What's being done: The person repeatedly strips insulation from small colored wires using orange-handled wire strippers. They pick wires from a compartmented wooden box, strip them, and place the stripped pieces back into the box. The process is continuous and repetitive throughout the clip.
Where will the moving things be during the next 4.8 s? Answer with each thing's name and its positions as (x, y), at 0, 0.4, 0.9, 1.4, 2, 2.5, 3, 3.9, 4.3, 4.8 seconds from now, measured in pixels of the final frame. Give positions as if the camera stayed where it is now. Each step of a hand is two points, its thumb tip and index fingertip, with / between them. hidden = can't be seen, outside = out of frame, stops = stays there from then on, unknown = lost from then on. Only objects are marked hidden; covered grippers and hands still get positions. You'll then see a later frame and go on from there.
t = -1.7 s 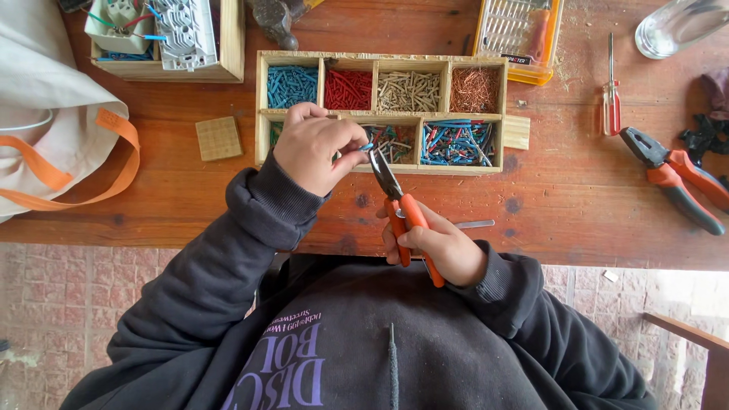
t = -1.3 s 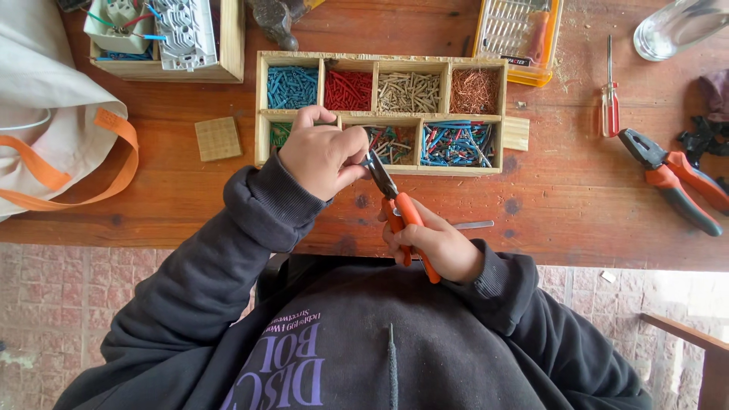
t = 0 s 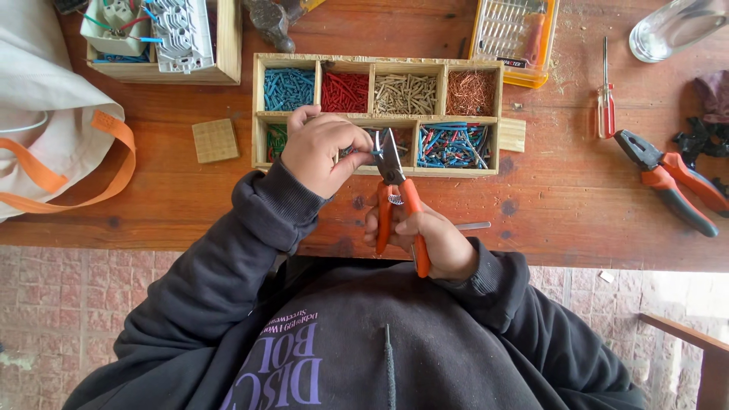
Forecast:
orange-handled wire cutters: (395, 192) (397, 192) (398, 193) (401, 196) (398, 196) (392, 187) (395, 187) (408, 191) (434, 203) (449, 224)
short blue wire: (377, 153) (374, 155) (376, 154) (372, 146) (376, 150) (374, 153) (372, 150) (372, 140) (372, 138) hidden
left hand: (373, 154)/(364, 152) (372, 155)/(362, 156) (368, 152)/(362, 155) (369, 147)/(363, 150) (370, 149)/(362, 155) (370, 155)/(363, 156) (368, 150)/(361, 153) (369, 142)/(359, 148) (366, 138)/(364, 141) (411, 145)/(418, 134)
right hand: (398, 234)/(371, 203) (393, 228)/(371, 206) (407, 238)/(373, 207) (408, 227)/(378, 212) (408, 234)/(373, 213) (401, 218)/(366, 200) (401, 214)/(374, 205) (424, 225)/(379, 211) (448, 245)/(401, 211) (456, 266)/(423, 228)

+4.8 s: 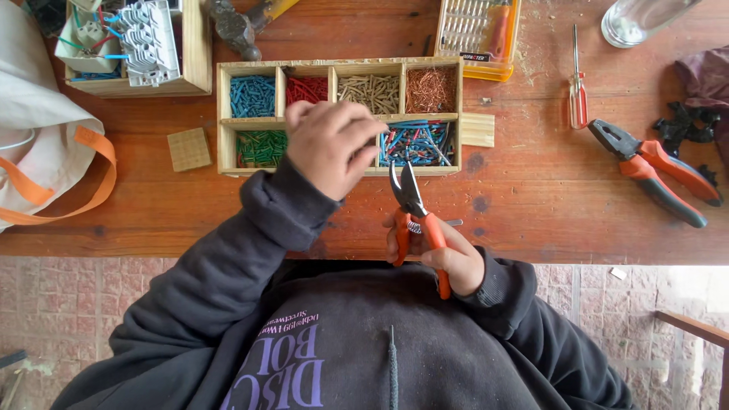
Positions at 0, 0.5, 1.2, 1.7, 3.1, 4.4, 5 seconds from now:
orange-handled wire cutters: (416, 221) (435, 223) (361, 192) (381, 197) (431, 223) (404, 214) (368, 209)
short dark wire: hidden (407, 139) (333, 148) (342, 145) hidden hidden hidden
short dark wire: hidden hidden hidden hidden hidden (368, 133) (332, 144)
left hand: (376, 143)/(382, 132) (397, 142)/(397, 137) (325, 147)/(325, 147) (334, 144)/(330, 142) (389, 133)/(386, 128) (360, 130)/(357, 132) (319, 132)/(322, 136)
right hand: (422, 263)/(391, 226) (441, 267)/(413, 228) (364, 218)/(343, 207) (386, 236)/(359, 209) (432, 270)/(402, 224) (413, 254)/(375, 223) (376, 246)/(347, 220)

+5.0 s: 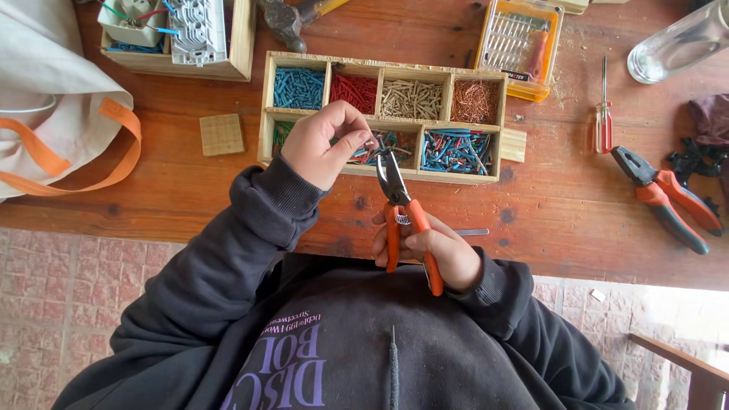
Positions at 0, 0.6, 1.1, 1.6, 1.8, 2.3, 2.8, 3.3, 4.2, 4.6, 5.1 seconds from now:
orange-handled wire cutters: (402, 212) (414, 224) (476, 237) (481, 236) (480, 235) (486, 213) (420, 171) (433, 160) (392, 197) stops
blue wire piece: hidden hidden hidden hidden hidden (419, 178) (382, 195) (375, 181) (366, 151) (371, 150) (373, 153)
left hand: (368, 131)/(370, 135) (373, 143)/(365, 147) (417, 144)/(417, 153) (425, 151)/(420, 155) (433, 149)/(418, 152) (419, 189)/(418, 172) (384, 208)/(379, 182) (367, 185)/(364, 183) (360, 150)/(349, 163) (366, 146)/(353, 159) (368, 146)/(359, 155)
right hand: (411, 248)/(378, 221) (420, 263)/(389, 229) (482, 282)/(441, 235) (486, 279)/(445, 233) (488, 279)/(443, 230) (456, 240)/(452, 208) (387, 198)/(397, 173) (390, 182)/(406, 156) (381, 222)/(373, 212) (381, 222)/(371, 211) (376, 215)/(370, 212)

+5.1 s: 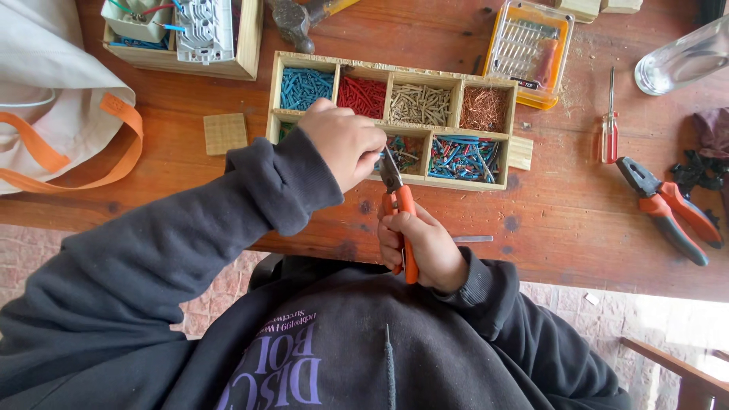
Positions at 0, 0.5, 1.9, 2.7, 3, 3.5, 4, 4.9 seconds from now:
orange-handled wire cutters: (398, 197) (404, 219) (488, 219) (476, 217) (488, 219) (500, 221) (419, 220) (426, 211)
left hand: (377, 150)/(367, 159) (368, 151)/(358, 153) (434, 139)/(435, 135) (377, 141)/(374, 144) (434, 144)/(443, 138) (447, 133)/(447, 131) (379, 167)/(369, 165) (383, 160)/(369, 155)
right hand: (383, 221)/(377, 217) (402, 256)/(380, 228) (485, 259)/(453, 216) (468, 253)/(443, 213) (479, 253)/(459, 221) (491, 254)/(466, 221) (407, 247)/(408, 248) (422, 235)/(408, 224)

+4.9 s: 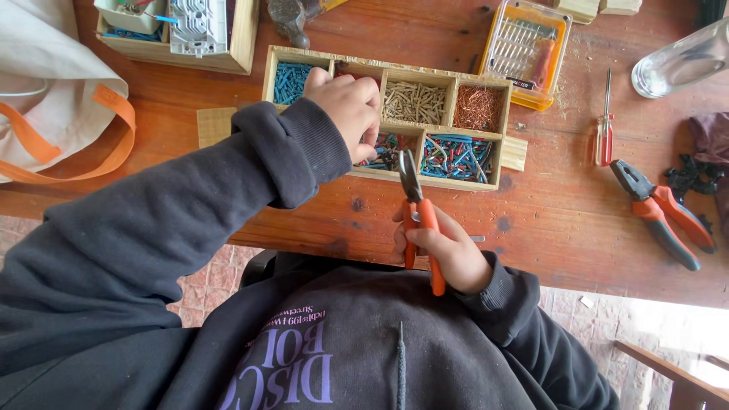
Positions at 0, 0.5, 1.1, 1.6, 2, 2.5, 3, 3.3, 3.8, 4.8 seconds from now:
orange-handled wire cutters: (417, 210) (446, 239) (443, 231) (403, 207) stops
short pale wire: hidden hidden (428, 141) (381, 163) (382, 164) (385, 164) (386, 165) (384, 161) (379, 163) (376, 160)
left hand: (375, 158)/(361, 152) (445, 128)/(443, 143) (423, 142)/(418, 141) (377, 163)/(378, 161) (379, 163)/(377, 161) (381, 160)/(375, 163) (384, 160)/(379, 162) (379, 158)/(374, 158) (378, 155)/(372, 157) (378, 155)/(365, 156)
right hand: (412, 234)/(398, 222) (439, 273)/(418, 237) (430, 261)/(417, 240) (390, 232)/(378, 216) (386, 231)/(377, 217) (390, 236)/(379, 225) (394, 235)/(379, 222) (399, 239)/(378, 219) (395, 243)/(386, 234) (388, 226)/(390, 232)

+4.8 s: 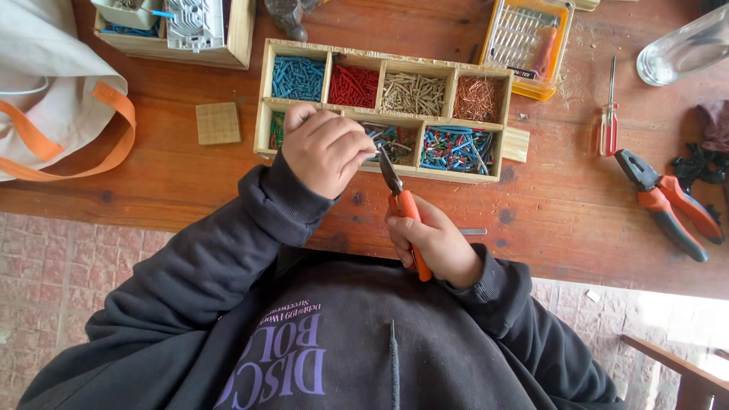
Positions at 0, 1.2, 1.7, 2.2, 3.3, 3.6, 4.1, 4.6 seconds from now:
orange-handled wire cutters: (401, 202) (471, 226) (479, 227) (478, 233) (400, 199) (398, 204) (400, 193) (403, 190)
left hand: (379, 147)/(366, 149) (456, 130)/(467, 119) (473, 129)/(473, 137) (463, 131)/(463, 134) (361, 152)/(366, 150) (356, 140)/(359, 133) (365, 141)/(371, 135) (370, 147)/(374, 142)
right hand: (390, 220)/(391, 225) (462, 265)/(440, 231) (470, 265)/(446, 229) (468, 270)/(444, 235) (392, 226)/(376, 206) (389, 236)/(376, 212) (384, 220)/(377, 204) (386, 216)/(378, 201)

